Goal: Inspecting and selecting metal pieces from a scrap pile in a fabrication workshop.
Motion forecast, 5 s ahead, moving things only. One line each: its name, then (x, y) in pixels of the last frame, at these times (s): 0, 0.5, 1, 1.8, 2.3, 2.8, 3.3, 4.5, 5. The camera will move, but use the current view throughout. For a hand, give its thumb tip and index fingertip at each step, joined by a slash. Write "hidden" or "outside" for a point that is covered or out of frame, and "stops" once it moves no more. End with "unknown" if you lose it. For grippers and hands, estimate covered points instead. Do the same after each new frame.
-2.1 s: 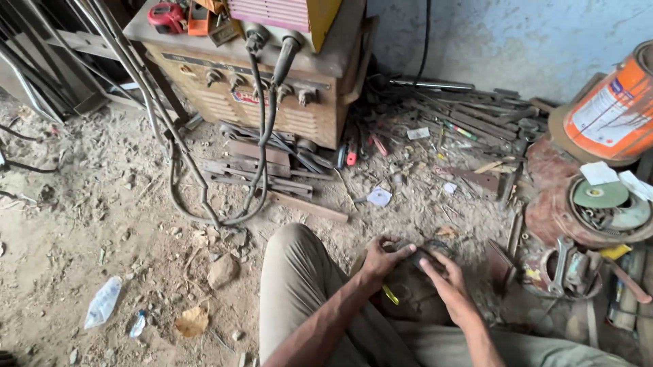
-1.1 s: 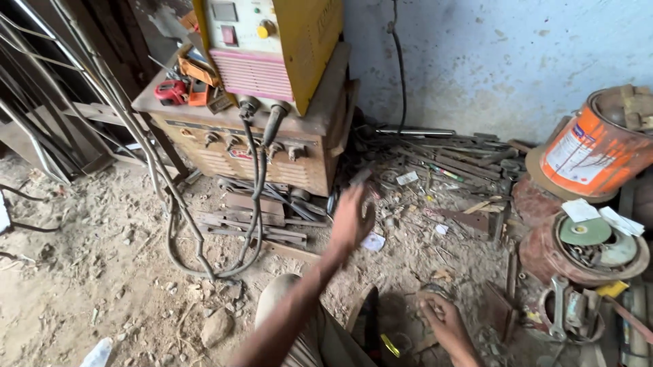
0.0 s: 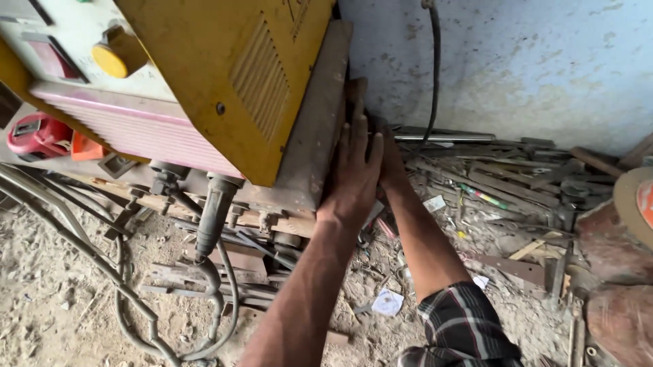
dark grey rounded piece: hidden (465, 243) outside outside outside outside outside outside outside
left hand: (369, 170)/(376, 133) (360, 177)/(378, 141) outside outside outside outside outside outside outside
right hand: (357, 140)/(364, 115) (492, 257)/(477, 239) outside outside outside outside outside outside outside

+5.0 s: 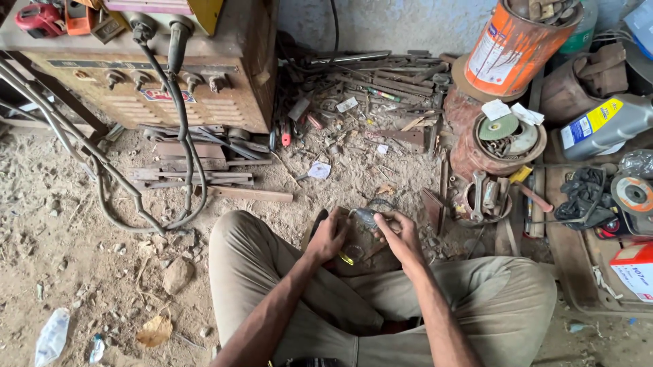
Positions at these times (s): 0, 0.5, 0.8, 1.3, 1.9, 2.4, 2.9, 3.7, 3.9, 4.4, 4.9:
right hand: (377, 217)/(376, 217) (378, 215)/(377, 216) (378, 215)/(376, 216) (373, 221)/(376, 209) (373, 223)/(378, 207) (373, 223)/(376, 209) (382, 214)/(372, 218) (385, 211)/(373, 230) (368, 227)/(372, 208) (386, 214)/(371, 237) (379, 215)/(372, 227)

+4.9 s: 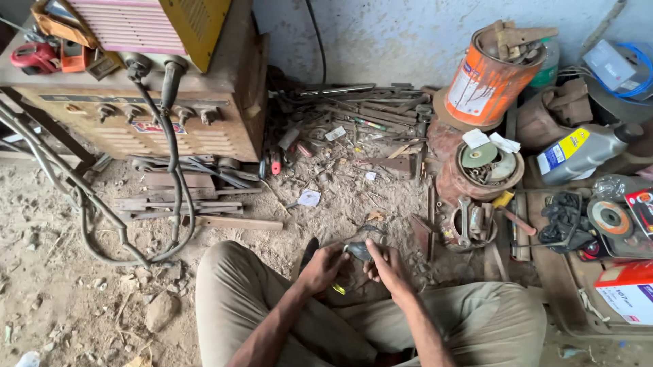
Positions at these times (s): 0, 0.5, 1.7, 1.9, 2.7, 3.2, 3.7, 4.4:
dark grey rounded piece: (359, 251) (360, 247) (381, 251) (373, 227) (342, 133) stops
stack of rusty triangular metal plates: (421, 234) (421, 234) (421, 234) (423, 233) (426, 230) (355, 235) (341, 254) (344, 246)
left hand: (347, 255)/(349, 250) (340, 254)/(341, 248) (326, 236)/(338, 239) (324, 237)/(333, 237) (333, 244)/(338, 243) (331, 237)/(353, 240) (324, 230)/(338, 239) (323, 222)/(341, 228)
right hand: (369, 243)/(363, 255) (365, 251)/(364, 245) (382, 243)/(375, 248) (443, 210)/(410, 191) (427, 233)/(424, 237) (349, 245)/(356, 240) (339, 271)/(340, 234) (357, 268)/(355, 255)

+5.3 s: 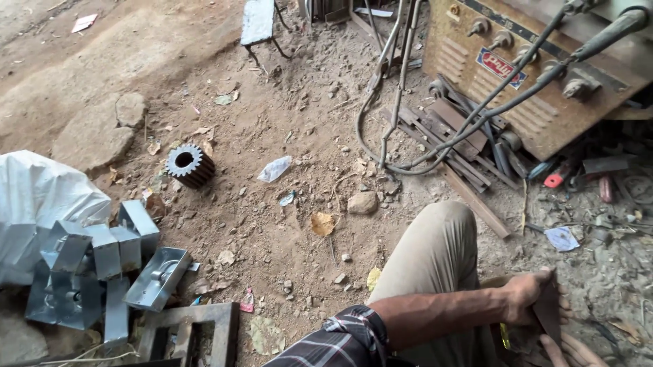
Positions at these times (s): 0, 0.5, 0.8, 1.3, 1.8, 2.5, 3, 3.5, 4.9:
stack of rusty triangular metal plates: (548, 308) (554, 309) (559, 318) (563, 314) (572, 316) (620, 335) (578, 308) hidden (525, 293)
left hand: (549, 271)/(568, 294) (550, 276)/(572, 298) (556, 301)/(555, 317) (574, 276)/(599, 282) (590, 277)/(616, 279) (647, 335)/(632, 318) (544, 297)/(529, 293) (567, 299)/(574, 313) (512, 303)/(511, 281)
right hand: (546, 337)/(557, 335) (546, 339)/(560, 317) (551, 325)/(562, 322) (564, 332)/(555, 325) (570, 334)/(562, 322) (600, 354)/(600, 347) (571, 328)/(575, 317) (520, 338)/(525, 325) (544, 321)/(539, 321)

